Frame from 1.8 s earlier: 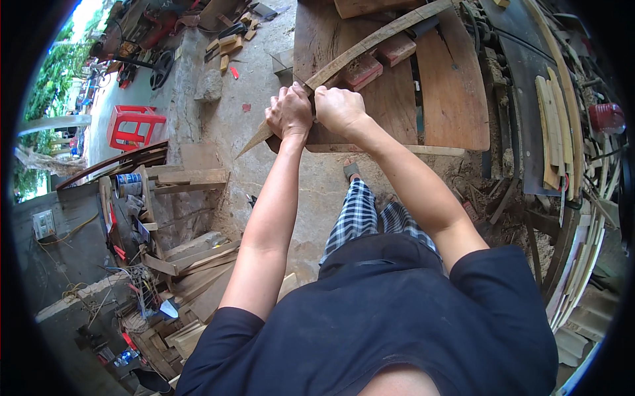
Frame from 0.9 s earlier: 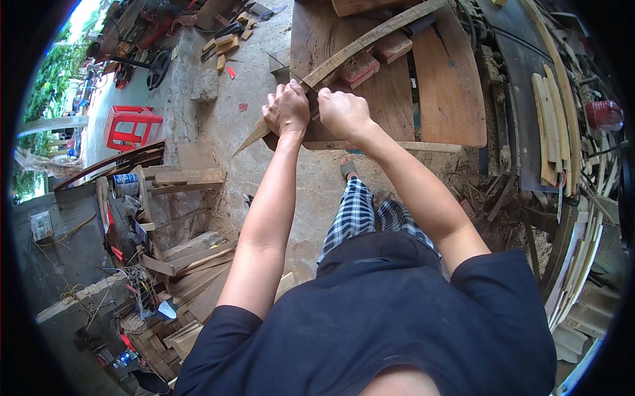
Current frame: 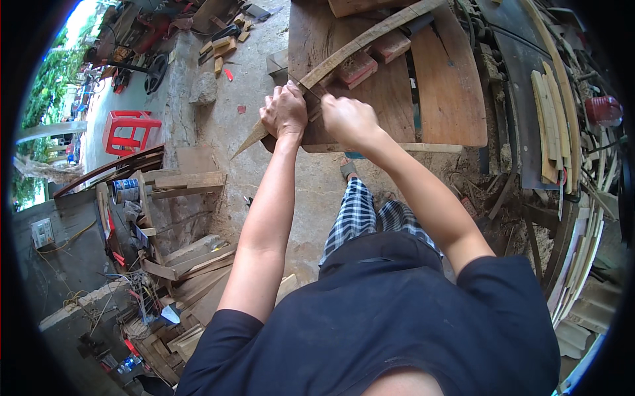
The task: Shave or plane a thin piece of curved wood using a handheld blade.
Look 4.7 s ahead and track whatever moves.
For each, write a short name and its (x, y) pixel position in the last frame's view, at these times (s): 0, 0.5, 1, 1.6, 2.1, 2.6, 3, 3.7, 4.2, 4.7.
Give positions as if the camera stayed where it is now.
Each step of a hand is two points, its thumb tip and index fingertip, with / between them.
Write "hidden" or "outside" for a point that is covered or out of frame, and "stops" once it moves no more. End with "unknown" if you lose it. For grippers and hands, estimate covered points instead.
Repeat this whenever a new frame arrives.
narrow dark hand blade: (300, 83) (313, 93) (317, 93) (298, 72) (296, 70) (299, 83) (294, 76) (292, 67) stops
right hand: (336, 111)/(337, 112) (345, 120)/(348, 120) (349, 120)/(350, 119) (331, 101)/(333, 100) (331, 104)/(332, 103) (336, 109)/(337, 109) (332, 106)/(334, 105) (330, 99)/(331, 100) stops

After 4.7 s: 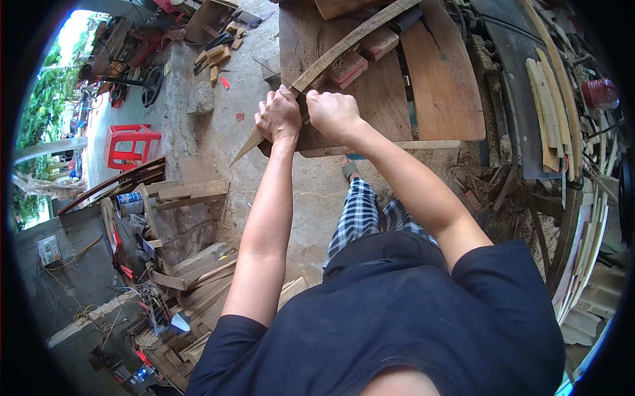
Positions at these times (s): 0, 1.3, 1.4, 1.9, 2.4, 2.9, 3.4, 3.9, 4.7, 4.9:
narrow dark hand blade: (283, 79) (280, 79) (301, 95) (296, 92) (289, 80) (283, 77) (284, 84) (295, 92) (286, 84) (286, 79)
right hand: (320, 108)/(321, 107) (316, 105)/(318, 105) (329, 116)/(331, 115) (332, 116)/(335, 115) (326, 108)/(329, 108) (316, 99)/(319, 99) (322, 110)/(325, 109) (335, 120)/(339, 120) (324, 108)/(326, 107) (324, 108)/(327, 107)

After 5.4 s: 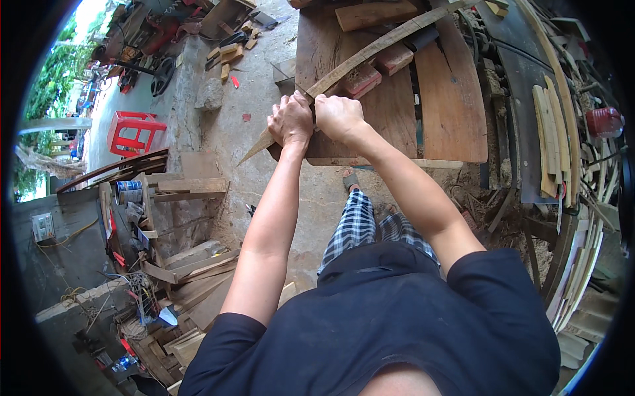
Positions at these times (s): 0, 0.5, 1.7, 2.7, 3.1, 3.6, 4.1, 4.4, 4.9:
narrow dark hand blade: (295, 83) (294, 87) (295, 85) (294, 92) (295, 88) (308, 103) (312, 104) (304, 101) (310, 105)
right hand: (324, 112)/(327, 113) (325, 118)/(328, 117) (329, 119)/(331, 117) (328, 122)/(330, 121) (325, 119)/(327, 117) (338, 129)/(340, 130) stops

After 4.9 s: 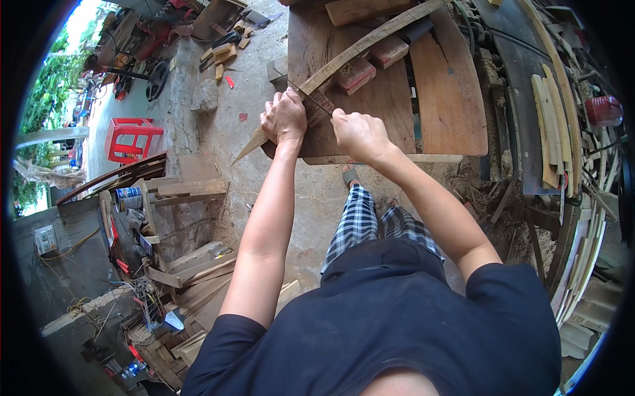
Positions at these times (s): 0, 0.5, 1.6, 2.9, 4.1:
narrow dark hand blade: (311, 99) (306, 91) (300, 93) (306, 94) (298, 85)
right hand: (341, 125)/(342, 123) (336, 117)/(338, 116) (335, 118)/(336, 118) (336, 120)/(338, 119) (332, 112)/(334, 111)

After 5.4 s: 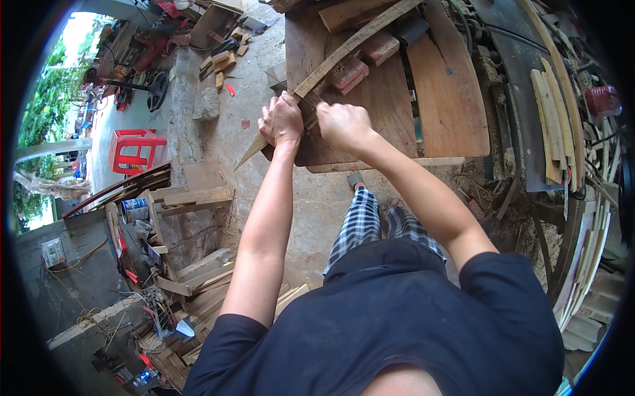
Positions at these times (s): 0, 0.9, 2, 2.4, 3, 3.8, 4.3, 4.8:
curved wooden strip with pointed ends: (347, 47) (348, 46) (370, 70) (359, 60) (343, 67) (321, 87) (325, 81) (329, 78)
narrow dark hand blade: (296, 94) (302, 99) (326, 102) (327, 104) (347, 55) (352, 51) (319, 90) (302, 97)
left hand: (286, 92)/(285, 101) (286, 91)/(285, 100) (303, 90)/(299, 93) (314, 100)/(298, 87) (306, 107)/(299, 96) (265, 167)/(258, 153) (288, 108)/(283, 101) (296, 99)/(295, 102)
right hand: (329, 117)/(331, 118) (337, 121)/(337, 122) (362, 126)/(375, 130) (362, 141)/(373, 147) (373, 109)/(380, 113) (379, 103)/(384, 115) (353, 126)/(362, 129) (336, 129)/(347, 133)

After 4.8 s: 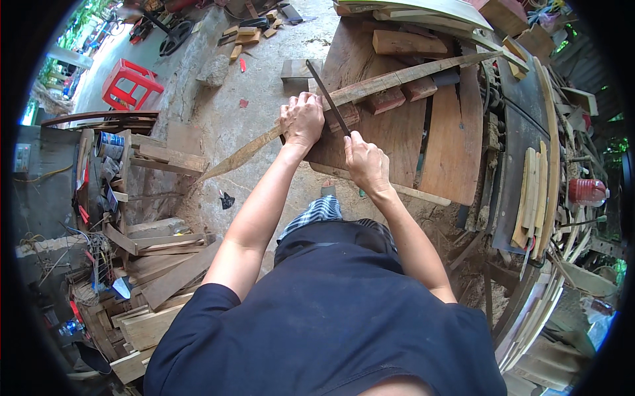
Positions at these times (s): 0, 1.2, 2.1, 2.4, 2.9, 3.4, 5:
right hand: (348, 138)/(355, 145) (347, 139)/(353, 147) (351, 151)/(354, 152) (347, 137)/(349, 140) (343, 130)/(344, 131) (349, 146)/(350, 146) (345, 133)/(345, 135)

